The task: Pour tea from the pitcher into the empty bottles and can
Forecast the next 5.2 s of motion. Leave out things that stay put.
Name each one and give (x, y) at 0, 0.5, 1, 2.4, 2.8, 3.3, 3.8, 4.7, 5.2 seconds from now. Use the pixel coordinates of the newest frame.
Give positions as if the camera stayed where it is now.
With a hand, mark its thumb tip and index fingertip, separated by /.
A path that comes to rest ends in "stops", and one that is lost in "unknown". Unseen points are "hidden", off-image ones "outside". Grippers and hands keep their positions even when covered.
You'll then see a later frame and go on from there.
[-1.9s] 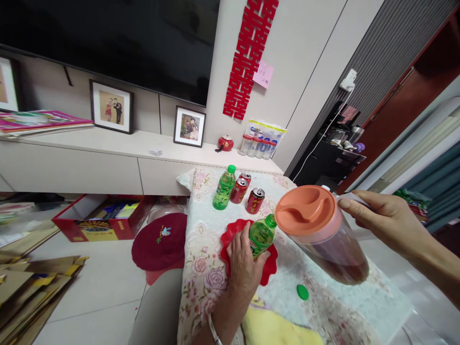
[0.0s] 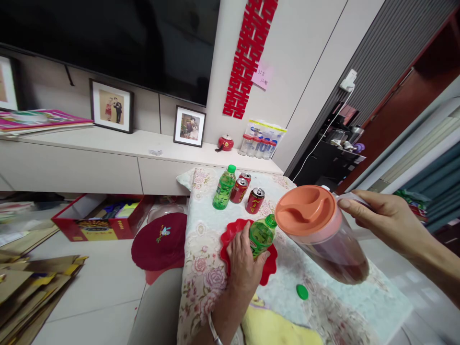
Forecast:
right hand: (336, 201)/(352, 218) (336, 202)/(349, 217) (336, 202)/(348, 217) (335, 201)/(345, 216) stops

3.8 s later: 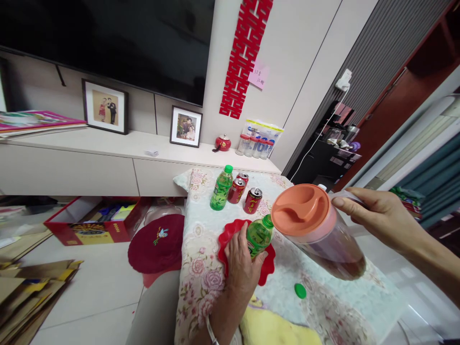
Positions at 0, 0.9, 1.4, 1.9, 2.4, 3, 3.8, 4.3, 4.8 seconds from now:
pitcher with orange lid: (318, 230) (315, 232) (313, 233) (311, 229) (312, 233) (313, 233) (310, 234) (326, 242) (320, 238)
uncapped green plastic bottle: (257, 238) (257, 238) (256, 238) (254, 240) (253, 246) (248, 242) (252, 232) (255, 232) (256, 232)
left hand: (258, 250)/(246, 225) (257, 249)/(246, 225) (257, 249)/(244, 225) (256, 248)/(245, 227) (253, 257)/(244, 230) (261, 253)/(242, 230) (262, 239)/(253, 221) (261, 246)/(259, 227) (259, 247)/(257, 223)

